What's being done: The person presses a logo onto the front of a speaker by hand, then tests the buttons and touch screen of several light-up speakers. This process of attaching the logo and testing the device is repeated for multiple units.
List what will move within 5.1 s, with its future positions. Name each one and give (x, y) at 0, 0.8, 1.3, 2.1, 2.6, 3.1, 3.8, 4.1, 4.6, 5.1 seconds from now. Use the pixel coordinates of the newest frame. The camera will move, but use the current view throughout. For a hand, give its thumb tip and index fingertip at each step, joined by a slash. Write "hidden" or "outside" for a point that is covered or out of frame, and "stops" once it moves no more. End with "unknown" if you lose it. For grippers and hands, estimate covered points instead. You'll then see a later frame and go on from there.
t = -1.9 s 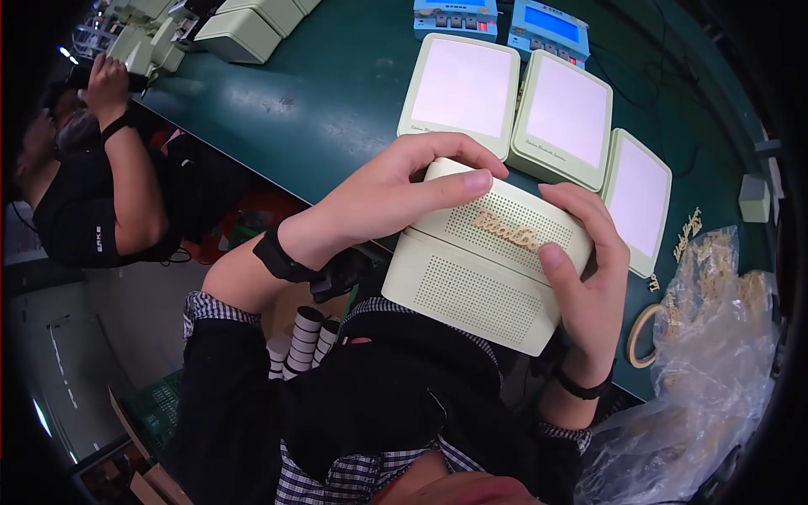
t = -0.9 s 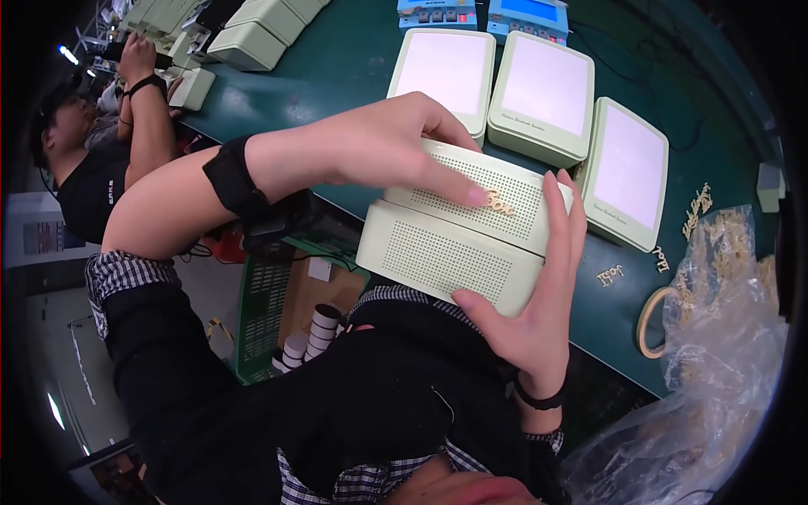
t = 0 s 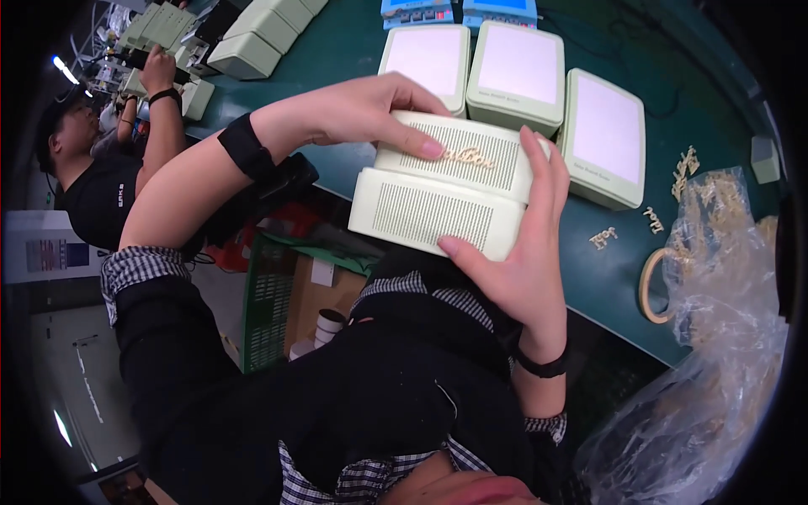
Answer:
gold script logo: hidden hidden hidden hidden hidden hidden (627, 261) (615, 249) (629, 239) (466, 257)
bunch of gold script logos: hidden hidden hidden hidden hidden hidden (619, 269) (606, 250) (605, 248) (603, 240)
left hand: (449, 159)/(453, 144) (402, 155)/(419, 107) (327, 175)/(350, 118) (310, 199)/(329, 144) (311, 199)/(327, 147) (309, 200)/(326, 151) (322, 230)/(325, 168) (325, 222)/(328, 161) (332, 217)/(331, 157) (394, 249)/(386, 201)
right hand: (442, 239)/(528, 130) (608, 251)/(634, 241) (722, 263)/(733, 250) (680, 271)/(687, 252) (678, 256)/(685, 244) (750, 326)/(762, 312) (637, 243)/(631, 221) (629, 234)/(621, 218) (660, 244)/(659, 225) (468, 294)/(503, 272)

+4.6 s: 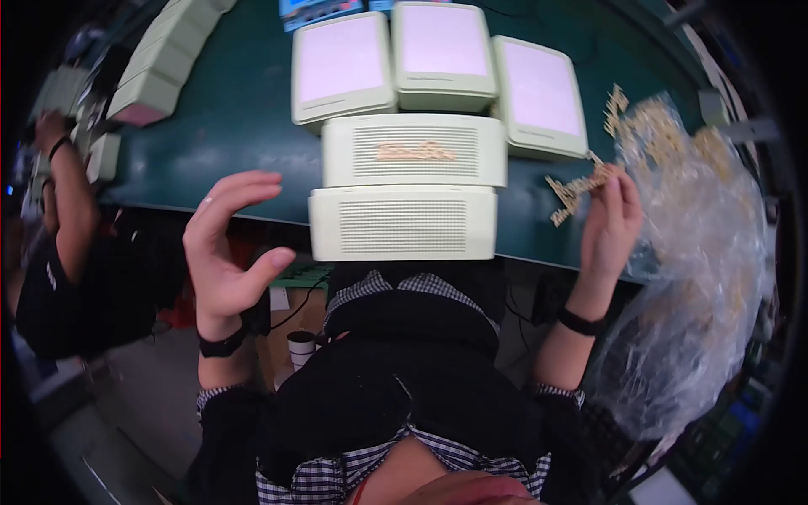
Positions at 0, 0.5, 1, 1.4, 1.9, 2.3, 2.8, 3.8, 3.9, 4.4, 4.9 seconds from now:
pale green light-up speaker: (403, 223) (403, 223) (403, 223) (403, 223) (403, 223) (398, 219) (387, 219) (376, 213) (374, 210) (384, 201) (404, 217)
gold script logo: (583, 184) (453, 255) (408, 229) (422, 230) (411, 227) (412, 235) (399, 230) (391, 216) (391, 212) (399, 211) (411, 223)
left hand: (291, 249)/(270, 184) (370, 265)/(352, 219) (383, 254)/(370, 211) (347, 234)/(330, 196) (367, 236)/(324, 150) (379, 225)/(329, 122) (357, 220)/(318, 110) (350, 216)/(356, 194) (345, 212)/(348, 182) (377, 205)/(323, 118) (389, 226)/(312, 137)
right hand: (614, 183)/(609, 165) (469, 292)/(496, 260) (428, 254)/(419, 232) (431, 251)/(415, 230) (434, 255)/(413, 228) (416, 266)/(422, 198) (419, 262)/(415, 226) (416, 227)/(409, 211) (417, 226)/(409, 207) (422, 226)/(413, 201) (411, 265)/(454, 144)

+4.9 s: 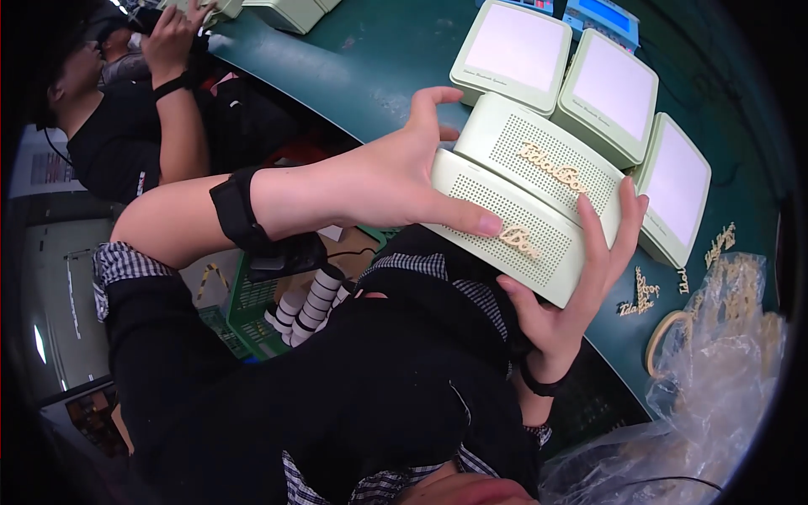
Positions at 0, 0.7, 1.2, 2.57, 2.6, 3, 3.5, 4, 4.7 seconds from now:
pale green light-up speaker: (543, 160) (545, 171) (547, 168) (552, 165) (553, 163) (564, 184) (532, 182) (377, 107) (373, 116)
pale green light-up speaker: (508, 227) (508, 238) (506, 232) (502, 228) (503, 227) (511, 238) (526, 313) (548, 226) (527, 200)
gold script logo: (553, 168) (545, 174) (542, 169) (542, 165) (543, 164) (544, 167) (514, 166) hidden hidden
gold script logo: (508, 235) (501, 243) (495, 229) (490, 225) (492, 224) (502, 233) (519, 328) (503, 240) hidden
left hand: (490, 227)/(456, 103) (500, 241)/(471, 108) (509, 243)/(456, 113) (487, 235)/(463, 114) (488, 235)/(462, 116) (513, 216)/(574, 93) (493, 195)/(553, 131) (341, 133)/(356, 105) (348, 131)/(425, 106)

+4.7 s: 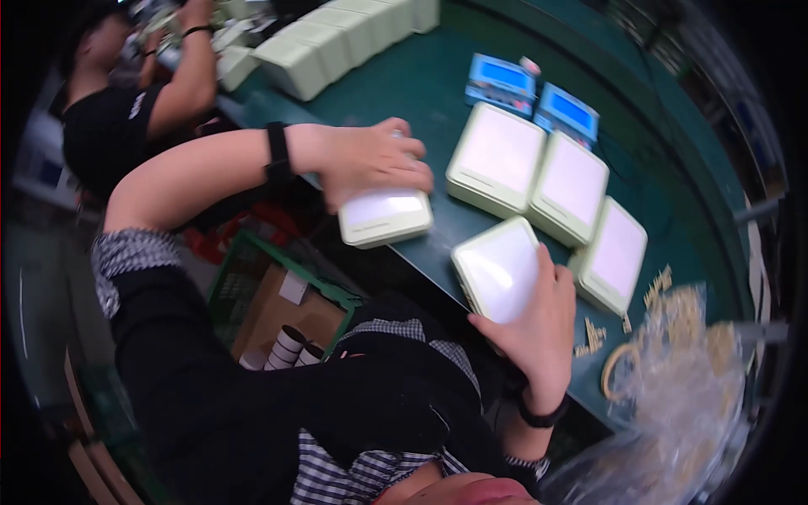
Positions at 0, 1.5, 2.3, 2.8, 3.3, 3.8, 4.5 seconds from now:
pale green light-up speaker: (383, 196) (353, 190) (361, 183) (358, 134) (352, 128) stops
pale green light-up speaker: (502, 273) (515, 277) (508, 278) (467, 270) (454, 246) (493, 155) (493, 155)
pale green light-up speaker: (496, 159) (496, 159) (496, 159) (496, 159) (498, 149) (541, 218) (566, 286)
left hand: (348, 204)/(422, 191) (357, 203)/(391, 176) (349, 194)/(397, 165) (350, 154)/(401, 101) (514, 198)/(511, 133) (509, 233)/(545, 143) (521, 369)/(568, 225)
right hand: (483, 322)/(543, 248) (491, 317)/(547, 246) (478, 323)/(522, 258) (459, 320)/(486, 261) (450, 315)/(481, 265) (520, 311)/(549, 228) (547, 346)/(545, 264)

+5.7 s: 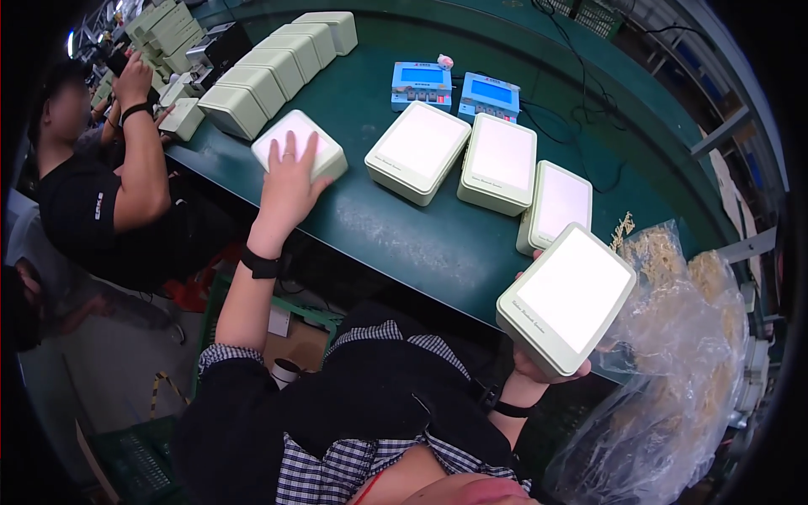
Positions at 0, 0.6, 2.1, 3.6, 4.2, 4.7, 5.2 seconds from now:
pale green light-up speaker: (299, 151) (337, 141) stops
pale green light-up speaker: (566, 300) (575, 318) (586, 331) (581, 326) (666, 263) (662, 129) (659, 154)
pale green light-up speaker: (499, 162) (501, 163) (439, 257) (437, 255) (468, 231) (469, 228) (476, 228)
left hand: (326, 182)/(315, 135) (495, 236)/(518, 174) (435, 304)/(467, 241) (415, 307)/(459, 231) (466, 278)/(480, 211) (459, 284)/(478, 223) (469, 278)/(489, 223)
right hand: (590, 363)/(580, 282) (610, 367)/(583, 272) (614, 378)/(605, 297) (609, 371)/(606, 308) (693, 311)/(678, 269) (665, 137)/(660, 142) (685, 126)/(696, 131)

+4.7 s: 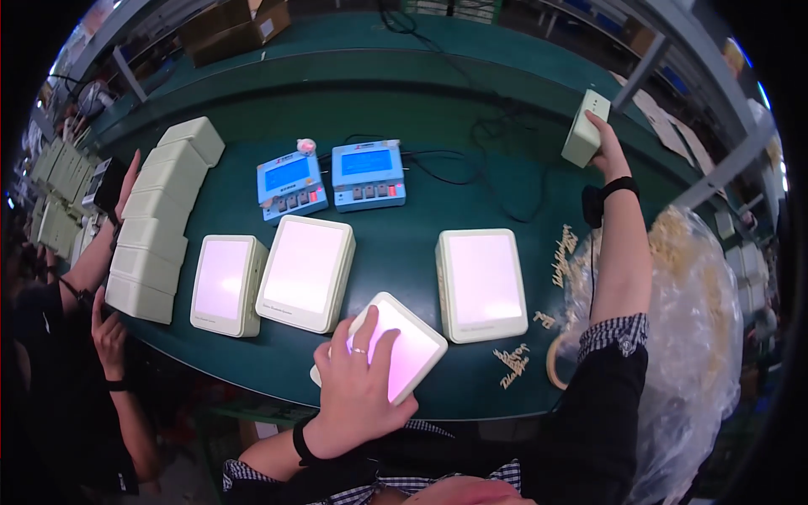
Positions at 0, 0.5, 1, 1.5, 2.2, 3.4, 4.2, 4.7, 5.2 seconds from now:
pale green light-up speaker: (586, 128) (592, 183) stops
pale green light-up speaker: (383, 350) (388, 346) (400, 421) (449, 374) (486, 379) (592, 140) (596, 239) stops
pale green light-up speaker: (481, 284) (481, 284) (481, 284) (481, 284) (481, 284) (395, 346) (412, 384) (426, 378) (428, 377)
left hand: (399, 393)/(394, 334) (406, 387)/(404, 334) (386, 450)/(380, 360) (439, 384)/(423, 312) (477, 409)/(453, 321) (416, 397)/(408, 329) (377, 434)/(398, 330) (410, 446)/(388, 345) (415, 444)/(395, 346)
right hand: (586, 112)/(581, 119) (606, 93)/(618, 91) (452, 495)/(497, 400) (405, 424)/(445, 447) (418, 414)/(468, 437) (582, 142)/(603, 129) (442, 456)/(479, 356) (425, 431)/(434, 342) (433, 417)/(428, 345)

